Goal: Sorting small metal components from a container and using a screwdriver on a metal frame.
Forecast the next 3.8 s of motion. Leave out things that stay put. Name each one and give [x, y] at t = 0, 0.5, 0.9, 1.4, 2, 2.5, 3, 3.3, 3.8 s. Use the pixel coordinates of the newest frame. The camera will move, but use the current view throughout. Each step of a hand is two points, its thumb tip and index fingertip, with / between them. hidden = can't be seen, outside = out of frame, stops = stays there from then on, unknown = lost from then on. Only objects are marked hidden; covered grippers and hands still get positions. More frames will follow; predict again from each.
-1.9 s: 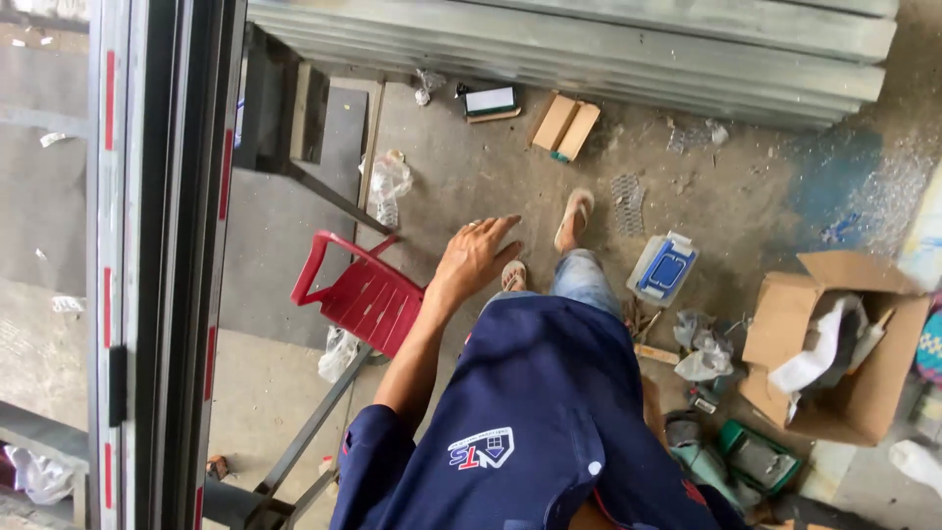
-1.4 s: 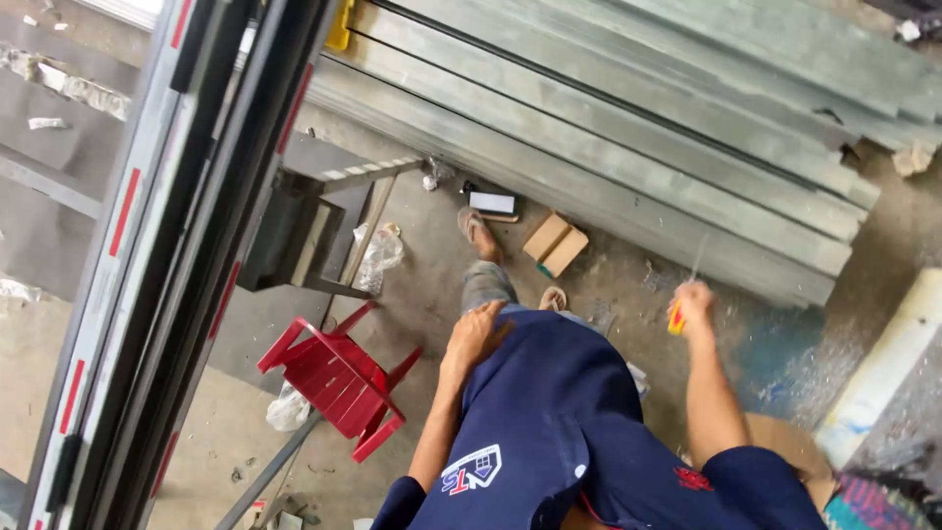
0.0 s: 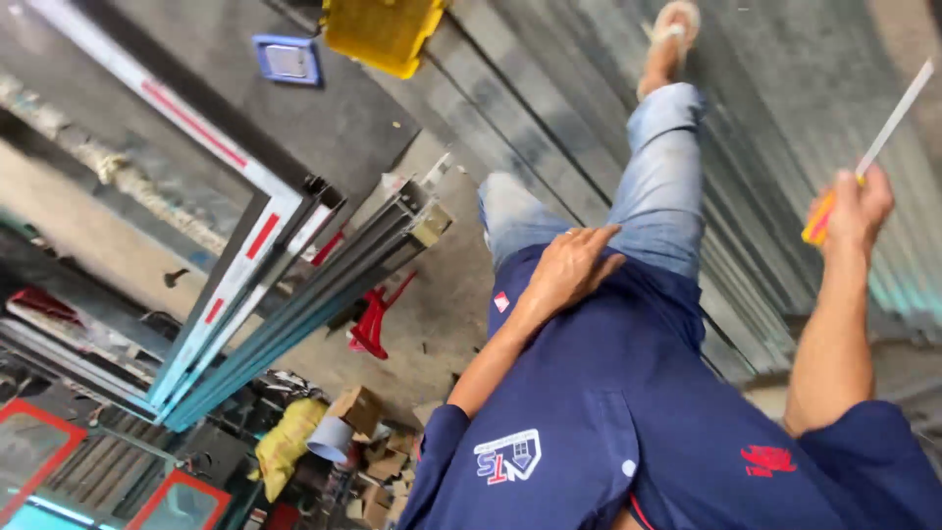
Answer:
yellow and red screwdriver: [851, 183] [853, 84] outside outside outside outside outside stops
left hand: [620, 262]/[616, 231] [560, 82]/[542, 43] outside outside outside outside outside outside outside
right hand: [841, 186]/[851, 174] [836, 68]/[839, 63] outside outside outside outside outside outside outside

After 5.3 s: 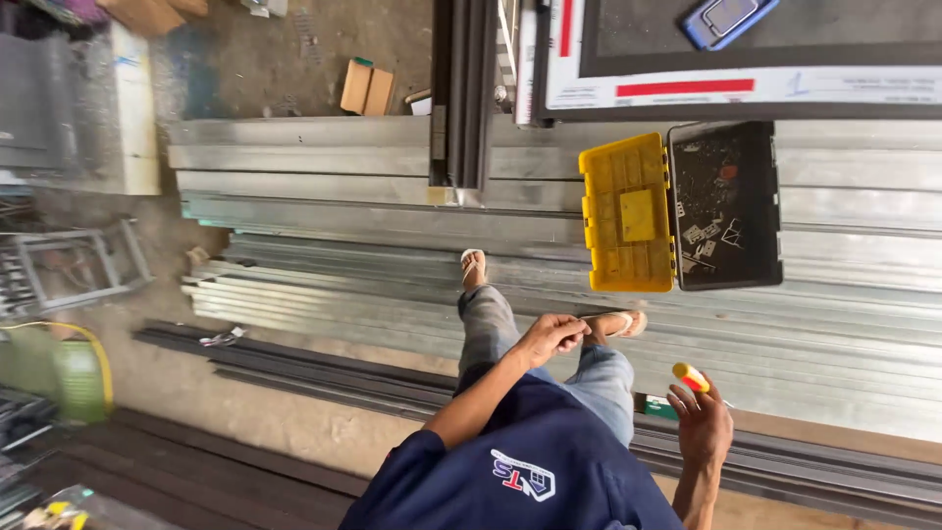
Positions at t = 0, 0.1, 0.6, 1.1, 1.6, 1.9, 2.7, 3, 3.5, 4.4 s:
yellow and red screwdriver: [689, 377] [656, 363] [447, 336] [435, 338] [477, 345] [426, 327] [445, 289] [497, 309] [448, 311] [409, 315]
small metal screw: hidden hidden hidden hidden hidden hidden hidden hidden [363, 227] [426, 238]
left hand: [585, 324]/[589, 333] [554, 313]/[557, 320] [394, 252]/[404, 254] [384, 232]/[392, 243] [385, 168]/[399, 172] [441, 130]/[445, 95] [438, 148]/[442, 114] [387, 166]/[392, 160] [399, 232]/[411, 223] [416, 228]/[424, 238]
right hand: [700, 395]/[693, 373] [645, 372]/[647, 361] [427, 327]/[439, 318] [422, 323]/[437, 316] [463, 324]/[466, 322] [415, 305]/[419, 300] [429, 273]/[434, 270] [484, 292]/[501, 291] [444, 306]/[466, 298] [407, 318]/[431, 312]

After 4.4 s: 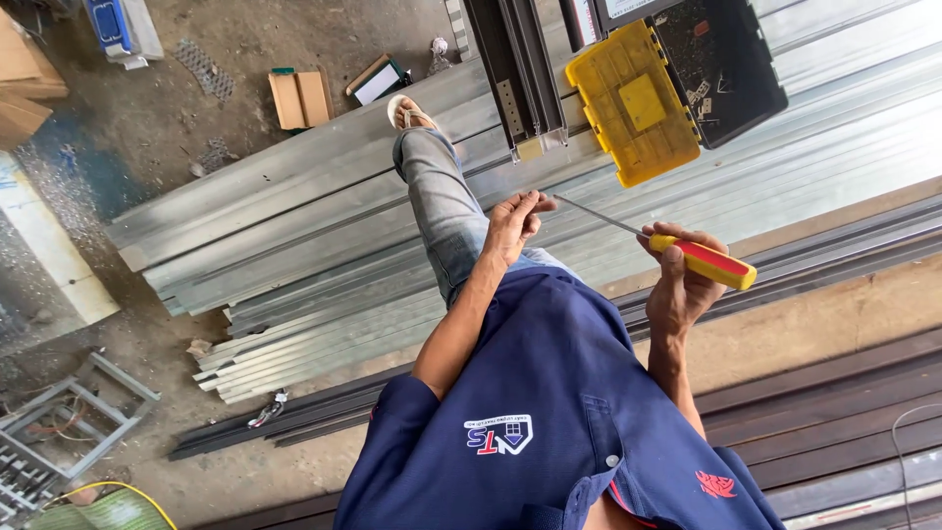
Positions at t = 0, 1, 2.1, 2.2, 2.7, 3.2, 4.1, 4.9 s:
yellow and red screwdriver: [667, 247] [661, 239] [600, 218] [590, 216] [574, 193] [552, 134] [530, 131] [518, 128]
small metal screw: [549, 194] [534, 187] [504, 158] [507, 155] [500, 144] [516, 127] hidden hidden
left hand: [535, 190]/[544, 196] [526, 175]/[536, 188] [497, 149]/[503, 151] [498, 148]/[504, 151] [494, 154]/[500, 139] [505, 138]/[519, 123] [519, 136]/[521, 129] [519, 139]/[526, 125]
right hand: [675, 249]/[686, 234] [676, 246]/[684, 232] [604, 230]/[622, 214] [591, 226]/[612, 211] [568, 198]/[587, 182] [536, 131]/[548, 118] [496, 139]/[528, 107] [497, 138]/[535, 129]

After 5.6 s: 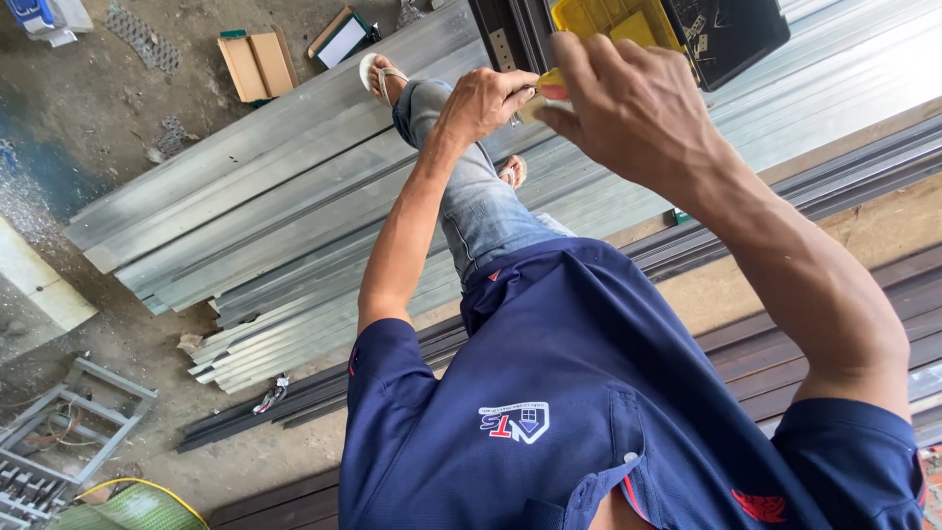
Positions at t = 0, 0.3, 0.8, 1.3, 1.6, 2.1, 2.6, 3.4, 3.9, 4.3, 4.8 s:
yellow and red screwdriver: [556, 87] [549, 90] [554, 77] [568, 85] [558, 86] [600, 66] [670, 159] [662, 188] [661, 179] [593, 89] [559, 17]
small metal screw: hidden hidden hidden hidden hidden hidden hidden [519, 135] [514, 120] [504, 51] [506, 30]
left hand: [531, 93]/[537, 80] [529, 95]/[534, 82] [531, 90]/[538, 75] [491, 66]/[489, 26] [493, 62]/[499, 26] [446, 94]/[444, 81] [484, 127]/[493, 114] [504, 109]/[516, 123] [503, 105]/[513, 114] [489, 38]/[506, 38] [495, 32]/[513, 39]
right hand: [547, 94]/[576, 77] [533, 106]/[573, 86] [538, 90]/[591, 85] [577, 102]/[556, 78] [551, 101]/[593, 79] [590, 79]/[629, 54] [725, 168]/[720, 169] [708, 201]/[712, 189] [699, 193]/[712, 177] [594, 106]/[626, 94] [554, 16]/[597, 5]

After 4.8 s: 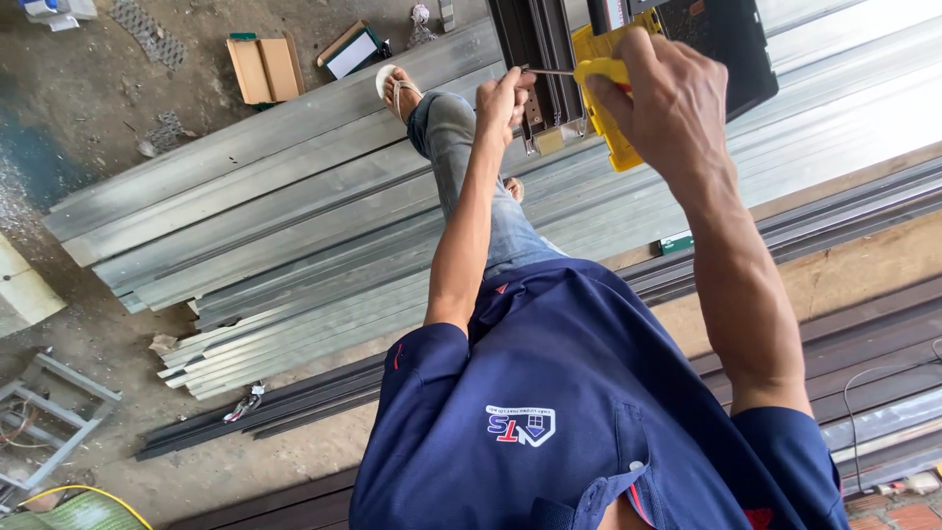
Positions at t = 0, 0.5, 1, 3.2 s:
yellow and red screwdriver: [592, 72] [569, 59] [545, 57] hidden
left hand: [515, 70]/[531, 78] [528, 81]/[526, 62] [528, 75]/[510, 89] [515, 79]/[515, 85]
right hand: [588, 71]/[629, 66] [551, 60]/[590, 27] [531, 60]/[576, 41] [543, 78]/[562, 31]

